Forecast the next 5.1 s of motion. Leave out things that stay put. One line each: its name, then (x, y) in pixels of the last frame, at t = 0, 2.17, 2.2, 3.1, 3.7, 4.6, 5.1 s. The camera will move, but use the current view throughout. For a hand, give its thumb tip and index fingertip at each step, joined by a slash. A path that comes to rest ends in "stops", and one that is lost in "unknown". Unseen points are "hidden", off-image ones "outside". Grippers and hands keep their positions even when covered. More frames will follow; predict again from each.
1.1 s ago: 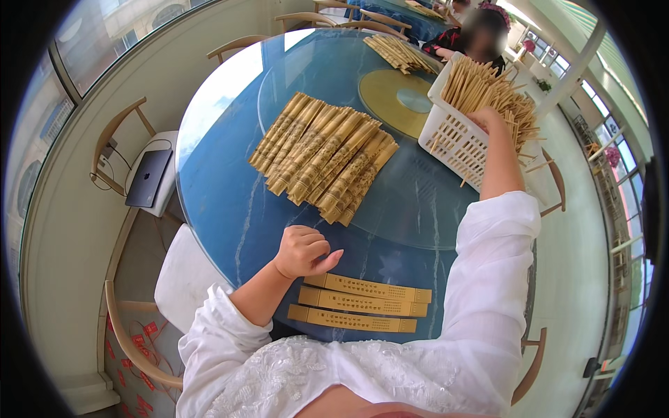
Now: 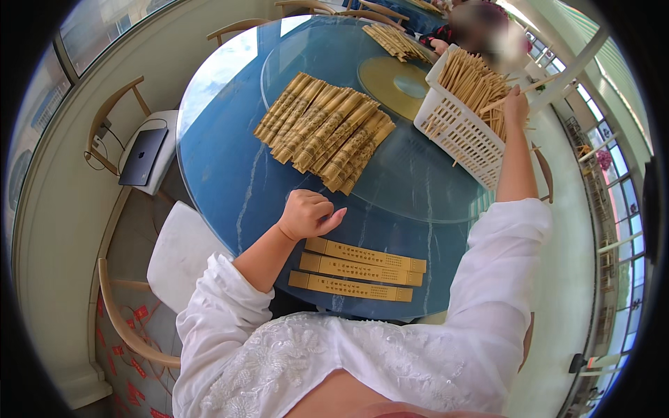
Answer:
pair of wooden chopsticks: (518, 95) (428, 271) (427, 270) (413, 243) (362, 275) (402, 260) (403, 267)
printed tan paper chopstick sleeve: (366, 256) (365, 253) (364, 252) (363, 234) (363, 259) (381, 261) (339, 297)
printed tan paper chopstick sleeve: hidden hidden hidden (363, 235) (364, 262) (340, 248) (340, 248)
left hand: (341, 209)/(321, 220) (343, 278)/(349, 268) (340, 275)/(346, 265) (306, 235)/(310, 231) (315, 270)/(316, 273) (341, 319)/(332, 316) (361, 320)/(379, 305)
right hand: (516, 84)/(508, 95) (434, 290)/(440, 275) (433, 290)/(440, 275) (423, 260)/(425, 254) (370, 295)/(377, 288) (388, 294)/(386, 287) (386, 302)/(383, 297)

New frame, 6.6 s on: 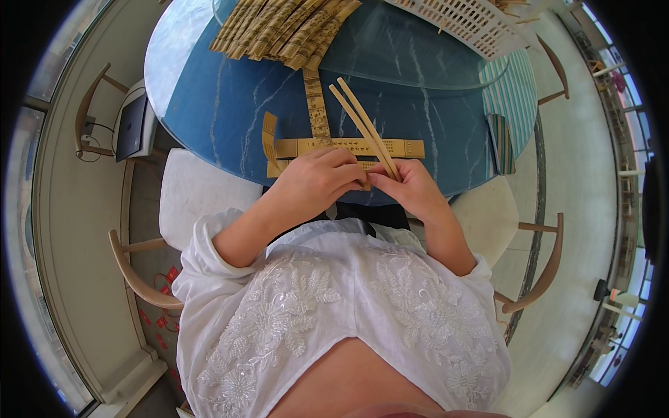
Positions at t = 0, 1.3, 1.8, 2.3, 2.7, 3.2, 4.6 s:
pair of wooden chopsticks: (372, 136) (369, 133) (368, 133) (370, 130) (379, 138) (407, 168) (403, 160)
printed tan paper chopstick sleeve: (308, 176) (302, 172) (301, 172) (301, 171) (296, 168) (288, 167) (298, 164)
left hand: (356, 189)/(360, 182) (345, 177)/(354, 161) (351, 188)/(360, 178) (354, 185)/(359, 178) (348, 172)/(351, 167) (339, 163)/(341, 159) (344, 155)/(345, 144)
right hand: (369, 179)/(364, 176) (364, 181)/(363, 171) (361, 181)/(359, 169) (366, 182)/(362, 164) (387, 169)/(384, 154) (429, 180)/(425, 162) (399, 170)/(391, 151)

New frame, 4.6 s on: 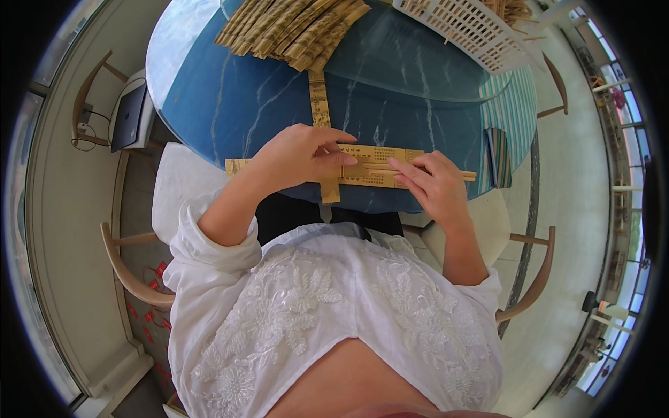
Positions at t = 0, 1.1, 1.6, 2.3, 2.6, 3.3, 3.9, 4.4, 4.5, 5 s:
pair of wooden chopsticks: (402, 169) (385, 159) hidden hidden hidden hidden hidden hidden hidden hidden
printed tan paper chopstick sleeve: (298, 167) (319, 187) (388, 168) (394, 168) (391, 167) (392, 165) (399, 166) stops
left hand: (344, 161)/(346, 150) (355, 174)/(350, 184) (315, 181)/(321, 191) (322, 188)/(332, 195) (324, 184)/(331, 194) (325, 185)/(334, 188) (338, 191)/(339, 199) (346, 195)/(345, 208) (346, 196)/(344, 209) (339, 184)/(352, 200)
right hand: (399, 179)/(392, 160) (401, 157)/(408, 132) (473, 146)/(473, 136) (470, 149)/(475, 142) (471, 149)/(475, 142) (464, 148)/(473, 138) (472, 143)/(480, 133) (454, 141)/(471, 131) (453, 142)/(469, 131) (461, 139)/(470, 132)

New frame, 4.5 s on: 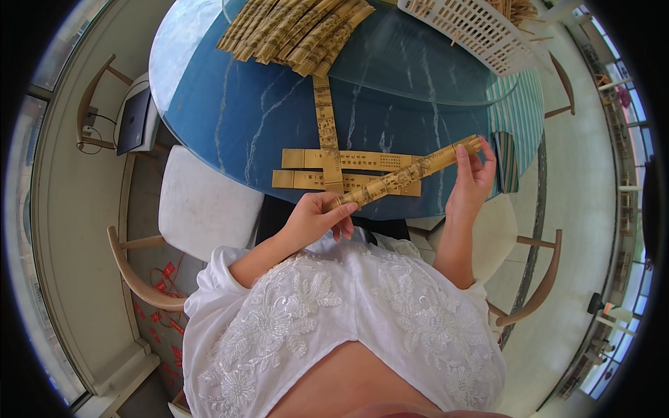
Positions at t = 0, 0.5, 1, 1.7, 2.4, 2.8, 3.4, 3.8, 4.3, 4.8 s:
printed tan paper chopstick sleeve: (405, 175) (407, 175) (408, 174) (317, 55) (313, 29) stops
left hand: (352, 204)/(350, 216) (345, 191)/(359, 206) (347, 200)/(361, 199) (265, 115)/(282, 111) (281, 45)/(276, 44) (296, 64)/(288, 55) (315, 155)/(314, 155) (315, 161)/(313, 162) stops
right hand: (460, 148)/(476, 137) (468, 145)/(477, 138) (470, 148)/(477, 141) (453, 151)/(455, 138) (437, 150)/(434, 140) (450, 138)/(449, 127) outside outside/(463, 1) (469, 6)/(475, 10) (469, 9)/(469, 9)

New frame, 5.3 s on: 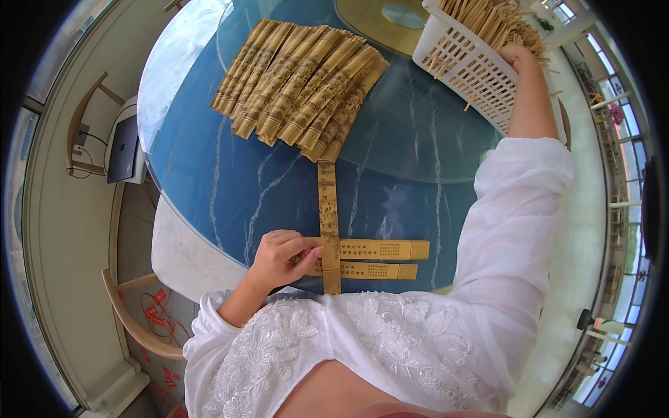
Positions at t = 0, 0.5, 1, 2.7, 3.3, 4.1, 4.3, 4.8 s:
pair of wooden chopsticks: hidden (534, 22) (560, 18) (403, 265) (397, 264) (429, 275) (420, 275) (422, 304)
left hand: (319, 249)/(315, 248) (316, 248)/(311, 248) (313, 242)/(311, 241) (361, 307)/(370, 303) (361, 322)/(370, 316) (373, 289)/(378, 278) (374, 289)/(377, 278) (375, 300)/(384, 289)
right hand: (489, 52)/(491, 55) (517, 28)/(516, 29) (547, 19)/(552, 17) (397, 293)/(396, 296) (386, 290)/(386, 291) (433, 307)/(412, 287) (421, 305)/(400, 285) (412, 313)/(396, 295)

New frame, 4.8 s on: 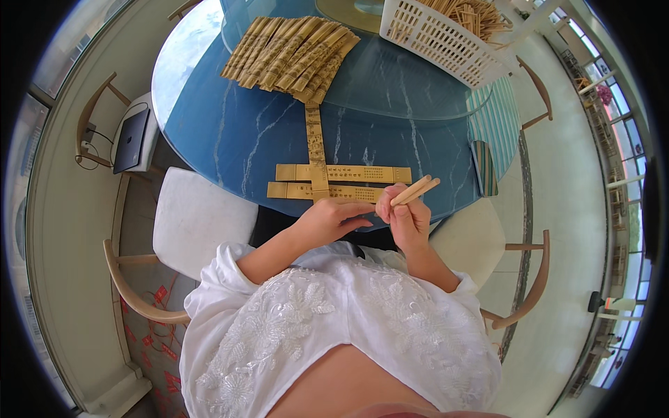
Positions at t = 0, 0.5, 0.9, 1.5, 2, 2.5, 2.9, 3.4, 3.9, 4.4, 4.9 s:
printed tan paper chopstick sleeve: (317, 159) (315, 155) (319, 167) (305, 187) (302, 183) (297, 185) (297, 186) (298, 192) (301, 186) stops
pair of wooden chopsticks: (406, 196) (386, 190) (366, 186) (380, 180) (377, 173) (395, 182) (419, 193) (419, 191) (408, 185) (394, 175) (394, 174)
left hand: (365, 225)/(372, 211) (312, 204)/(326, 194) (336, 202)/(344, 190) (355, 207)/(361, 190) (356, 200)/(359, 193) (354, 187)/(352, 180) (353, 185)/(350, 179) (356, 191)/(354, 187) (337, 188)/(337, 180) (330, 180)/(330, 177) (338, 181)/(338, 178)
right hand: (398, 208)/(379, 191) (390, 201)/(386, 181) (355, 207)/(353, 199) (366, 197)/(362, 195) (366, 195)/(362, 191) (393, 186)/(391, 169) (413, 198)/(409, 179) (403, 199)/(400, 183) (389, 194)/(387, 173) (444, 164)/(447, 151) (449, 159)/(440, 155)

